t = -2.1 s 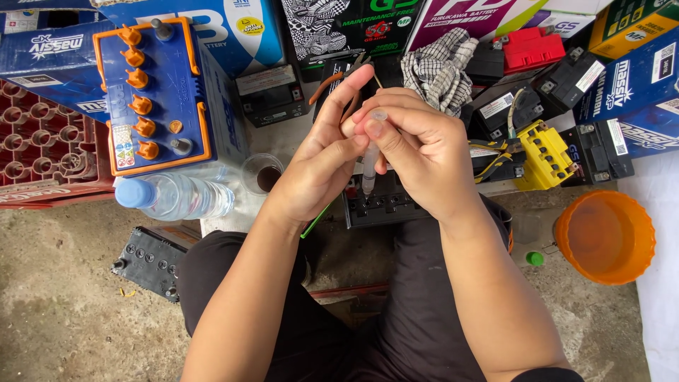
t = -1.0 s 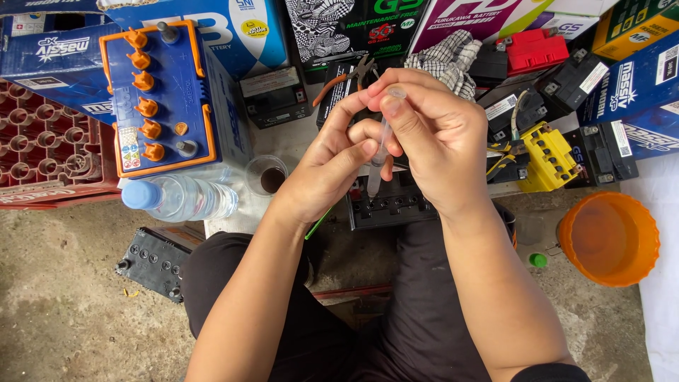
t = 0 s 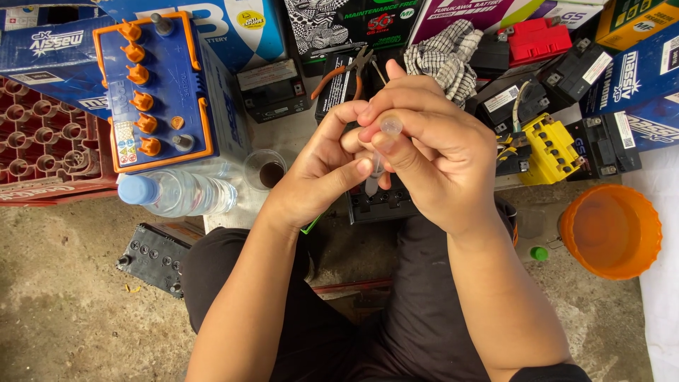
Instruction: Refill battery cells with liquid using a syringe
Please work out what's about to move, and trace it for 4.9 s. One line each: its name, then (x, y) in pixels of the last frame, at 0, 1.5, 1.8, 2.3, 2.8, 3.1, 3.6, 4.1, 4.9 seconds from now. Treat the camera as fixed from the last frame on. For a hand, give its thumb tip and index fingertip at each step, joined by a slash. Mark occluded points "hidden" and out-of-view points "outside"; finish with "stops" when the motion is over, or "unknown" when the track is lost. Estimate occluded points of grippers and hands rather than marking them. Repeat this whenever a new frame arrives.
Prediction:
clear plastic syringe: (379, 159) (373, 153) (359, 138) (359, 125) (380, 153) (369, 140) (376, 153) stops
left hand: (373, 167)/(373, 113) (367, 161)/(361, 104) (355, 146)/(345, 86) (353, 130)/(344, 74) (374, 160)/(366, 102) (363, 147)/(353, 90) (369, 160)/(360, 105) (369, 157)/(360, 107) (366, 156)/(354, 105)
right hand: (369, 138)/(364, 134) (413, 161)/(425, 107) (408, 154)/(416, 109) (402, 135)/(408, 94) (399, 132)/(407, 92) (397, 135)/(405, 93) (396, 134)/(403, 92) (405, 138)/(398, 122) (368, 194)/(371, 172)

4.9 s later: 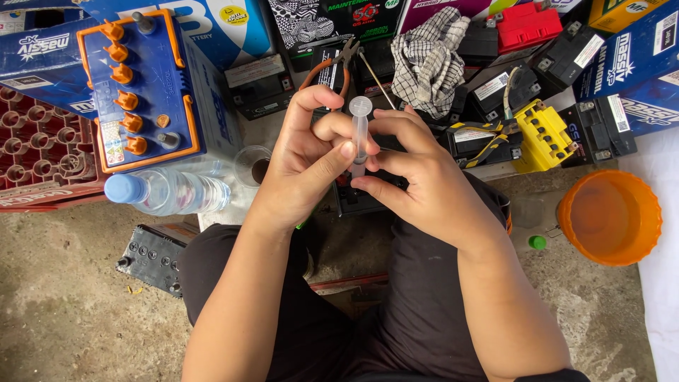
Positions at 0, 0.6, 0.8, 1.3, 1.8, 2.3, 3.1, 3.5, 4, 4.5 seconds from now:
clear plastic syringe: (360, 142) (373, 146) (358, 140) (355, 138) (322, 132) (245, 157) (255, 224) (252, 226) (256, 215) (263, 215)
left hand: (352, 151)/(339, 99) (363, 154)/(352, 105) (351, 150)/(335, 96) (349, 149)/(331, 99) (320, 141)/(298, 89) (251, 169)/(204, 135) (253, 237)/(225, 210) (248, 225)/(236, 204) (253, 238)/(235, 207) (302, 225)/(280, 213)
right hand: (357, 188)/(359, 167) (361, 191)/(380, 185) (353, 189)/(361, 177) (370, 177)/(366, 154) (383, 169)/(365, 152) (340, 194)/(337, 146) (259, 250)/(250, 207) (238, 265)/(243, 204) (242, 260)/(248, 200) (248, 258)/(253, 196)

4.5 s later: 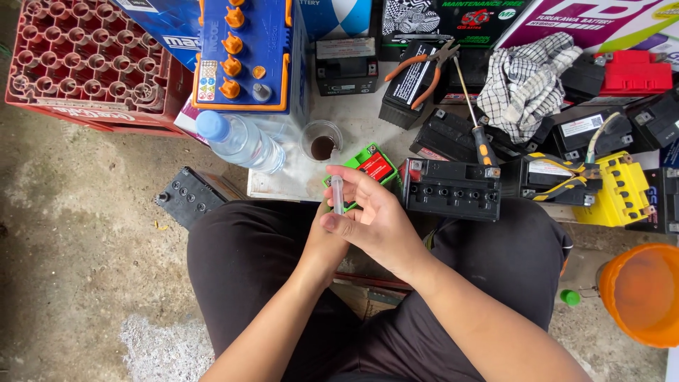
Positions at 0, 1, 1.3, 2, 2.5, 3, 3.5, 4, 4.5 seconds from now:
left hand: (360, 208)/(332, 191) (345, 203)/(336, 192) (349, 204)/(344, 195) (348, 201)/(348, 191) (350, 200)/(347, 190) (335, 214)/(331, 204) (335, 217)/(328, 205) (337, 219)/(327, 206) (350, 211)/(336, 194)
right hand: (318, 224)/(328, 166) (309, 234)/(317, 175) (309, 233)/(317, 176) (311, 234)/(317, 176) (307, 233)/(313, 176) (307, 225)/(312, 175) (308, 219)/(312, 180) (312, 213)/(316, 178) (317, 203)/(318, 185)

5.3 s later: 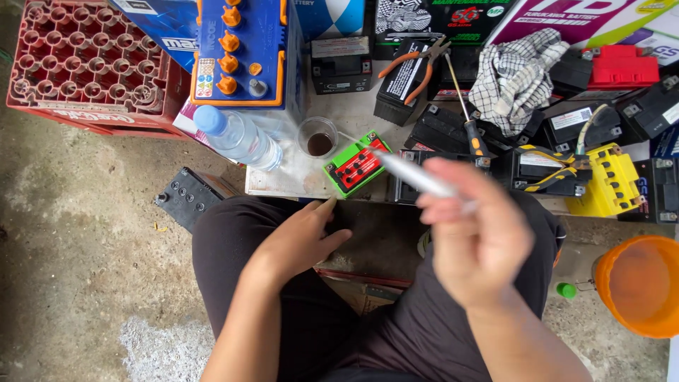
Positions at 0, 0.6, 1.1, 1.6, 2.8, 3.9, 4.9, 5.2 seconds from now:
clear plastic syringe: (419, 177) (506, 180) (472, 166) (463, 155) (455, 157) (454, 148) (460, 141) (461, 138)
left hand: (344, 236)/(334, 210) (356, 168)/(369, 136) (390, 161)/(406, 133) (451, 143)/(480, 105) (458, 148)/(466, 63) (444, 136)/(471, 105) (445, 140)/(473, 136) (443, 140)/(473, 136)
right hand: (444, 204)/(444, 164) (539, 165)/(521, 167) (474, 156)/(470, 145) (466, 149)/(475, 126) (459, 148)/(452, 129) (466, 125)/(463, 119) (473, 105)/(469, 98) (474, 102)/(471, 91)

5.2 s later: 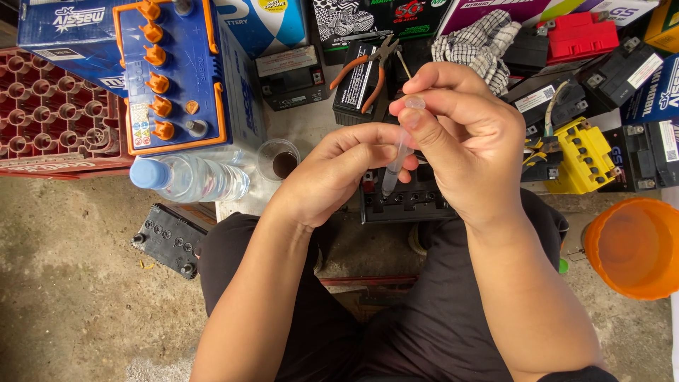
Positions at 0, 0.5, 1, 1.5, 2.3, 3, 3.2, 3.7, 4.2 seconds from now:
left hand: (385, 153)/(415, 145) (383, 154)/(413, 145) (384, 153)/(412, 147) (379, 154)/(412, 146) (373, 158)/(412, 142) (377, 154)/(411, 143) (374, 157)/(411, 143) stops

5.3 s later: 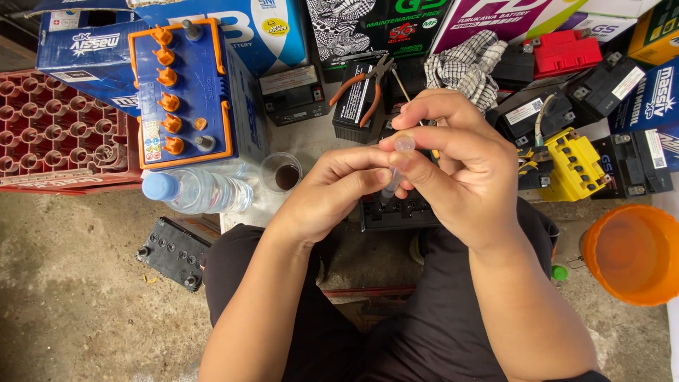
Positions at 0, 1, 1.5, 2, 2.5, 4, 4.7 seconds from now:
clear plastic syringe: (396, 173) (397, 178) (341, 191) (277, 249) (271, 232) (277, 219) (275, 220)
left hand: (384, 178)/(407, 164) (384, 186)/(403, 172) (347, 200)/(369, 186) (281, 262)/(285, 243) (261, 259)/(263, 233) (259, 222)/(262, 211) (270, 214)/(271, 211)
right hand: (392, 159)/(397, 147) (388, 176)/(391, 159) (400, 214)/(407, 152) (274, 322)/(277, 210) (262, 283)/(259, 225) (263, 256)/(264, 220) (261, 257)/(263, 221)

